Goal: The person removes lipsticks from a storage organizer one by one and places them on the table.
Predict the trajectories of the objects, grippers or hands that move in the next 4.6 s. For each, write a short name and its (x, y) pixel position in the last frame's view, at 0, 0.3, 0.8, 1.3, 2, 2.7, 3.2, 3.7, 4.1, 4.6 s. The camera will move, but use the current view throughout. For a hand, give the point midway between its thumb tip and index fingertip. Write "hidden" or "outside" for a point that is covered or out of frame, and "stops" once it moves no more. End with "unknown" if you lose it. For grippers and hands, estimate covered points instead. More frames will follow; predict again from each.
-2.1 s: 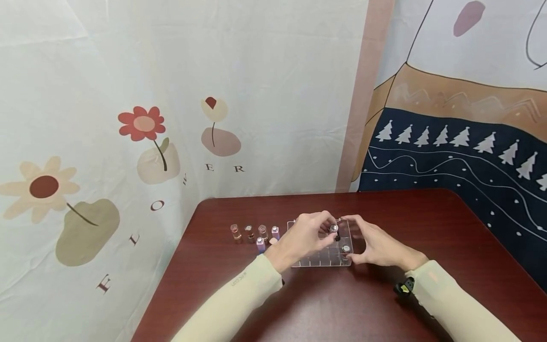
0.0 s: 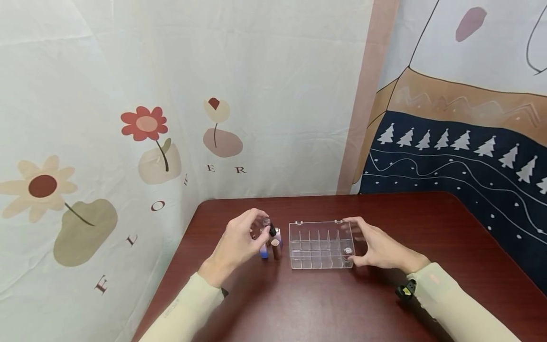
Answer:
black lipstick: (270, 228) (262, 229) (251, 232) (250, 240) (251, 247) stops
left hand: (260, 224) (251, 225) (240, 229) (239, 237) (241, 244) (241, 243) (240, 237) (249, 232) (263, 232) (286, 234)

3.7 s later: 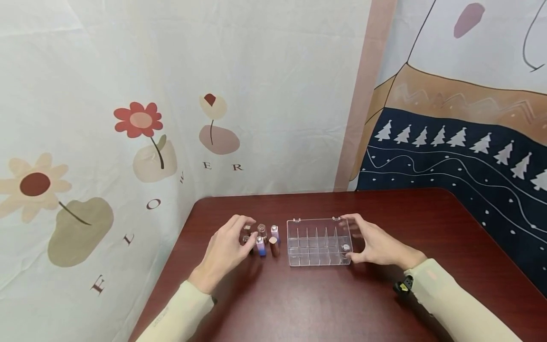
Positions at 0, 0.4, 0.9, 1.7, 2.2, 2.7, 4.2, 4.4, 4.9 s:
left hand: (247, 230) (261, 231) (284, 232) (314, 242) (329, 245) (338, 246) (340, 250) (339, 249) (338, 245)

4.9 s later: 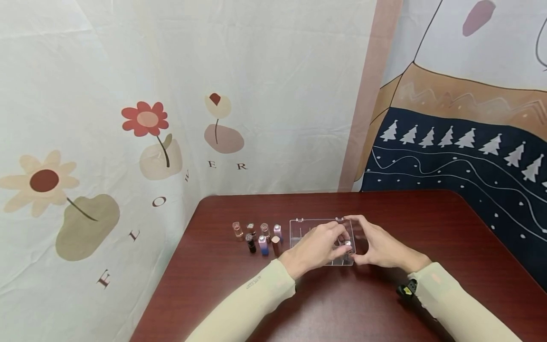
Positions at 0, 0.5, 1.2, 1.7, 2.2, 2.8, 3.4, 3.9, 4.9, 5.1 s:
silver lipstick with clear cap: (347, 244) (344, 241) (321, 231) (304, 228) (289, 225) (272, 223) (257, 224) (246, 228) (236, 232) (236, 235)
left hand: (341, 245) (337, 239) (312, 229) (295, 226) (278, 222) (260, 220) (244, 220) (234, 223) (224, 228) (224, 232)

